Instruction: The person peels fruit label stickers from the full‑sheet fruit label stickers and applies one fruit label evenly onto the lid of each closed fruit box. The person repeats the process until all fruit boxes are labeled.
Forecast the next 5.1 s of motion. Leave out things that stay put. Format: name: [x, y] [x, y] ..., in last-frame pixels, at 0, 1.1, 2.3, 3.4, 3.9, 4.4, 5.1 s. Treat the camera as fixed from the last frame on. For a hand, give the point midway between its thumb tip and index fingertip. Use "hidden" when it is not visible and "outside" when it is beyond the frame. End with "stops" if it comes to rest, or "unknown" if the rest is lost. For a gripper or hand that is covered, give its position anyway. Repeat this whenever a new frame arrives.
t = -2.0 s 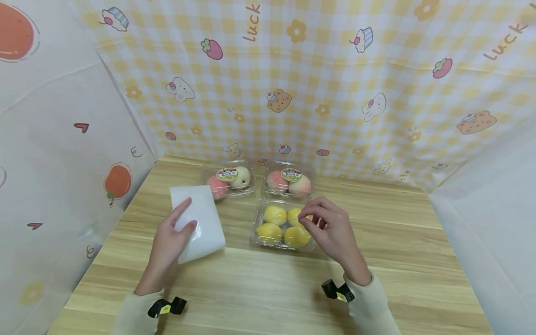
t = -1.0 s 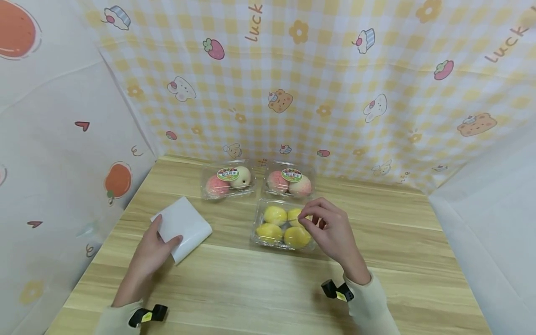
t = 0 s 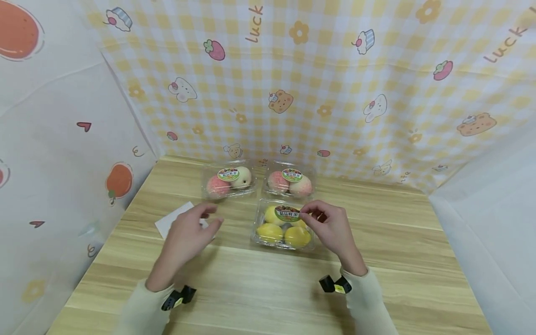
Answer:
left hand: [215, 213] [272, 209] [276, 210] [276, 209] [276, 210] [277, 214] [276, 216]

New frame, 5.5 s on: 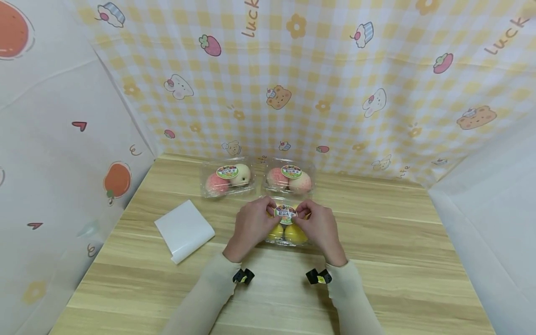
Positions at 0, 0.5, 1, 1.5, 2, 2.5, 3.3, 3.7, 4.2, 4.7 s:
oval fruit label sticker: [285, 215] [285, 216] [285, 216] [285, 215] [285, 215] [285, 215] [292, 215] [301, 215] [317, 217] [333, 218]
clear plastic box of lemons: [285, 223] [285, 223] [285, 223] [285, 223] [285, 223] [284, 223] [292, 223] [301, 224] [317, 225] [333, 227]
left hand: [276, 214] [276, 215] [281, 215] [270, 206] [258, 204] [259, 223] [265, 224] [275, 223] [290, 226] [305, 226]
right hand: [293, 217] [291, 216] [284, 218] [294, 215] [307, 210] [308, 228] [313, 231] [322, 231] [337, 232] [353, 235]

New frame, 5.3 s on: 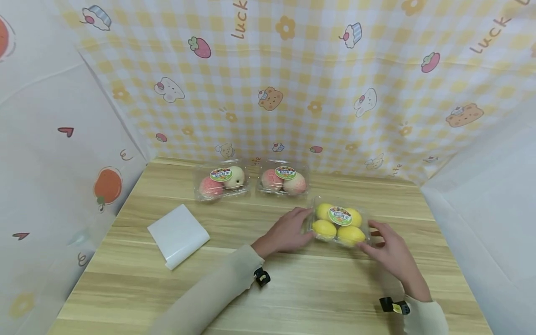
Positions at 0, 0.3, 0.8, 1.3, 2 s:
oval fruit label sticker: [340, 216] [343, 213] [347, 205] [350, 199] [351, 193]
clear plastic box of lemons: [339, 224] [343, 222] [345, 214] [347, 206] [348, 200]
left hand: [312, 221] [315, 217] [318, 205] [321, 196] [321, 191]
right hand: [361, 233] [364, 231] [365, 224] [367, 217] [369, 211]

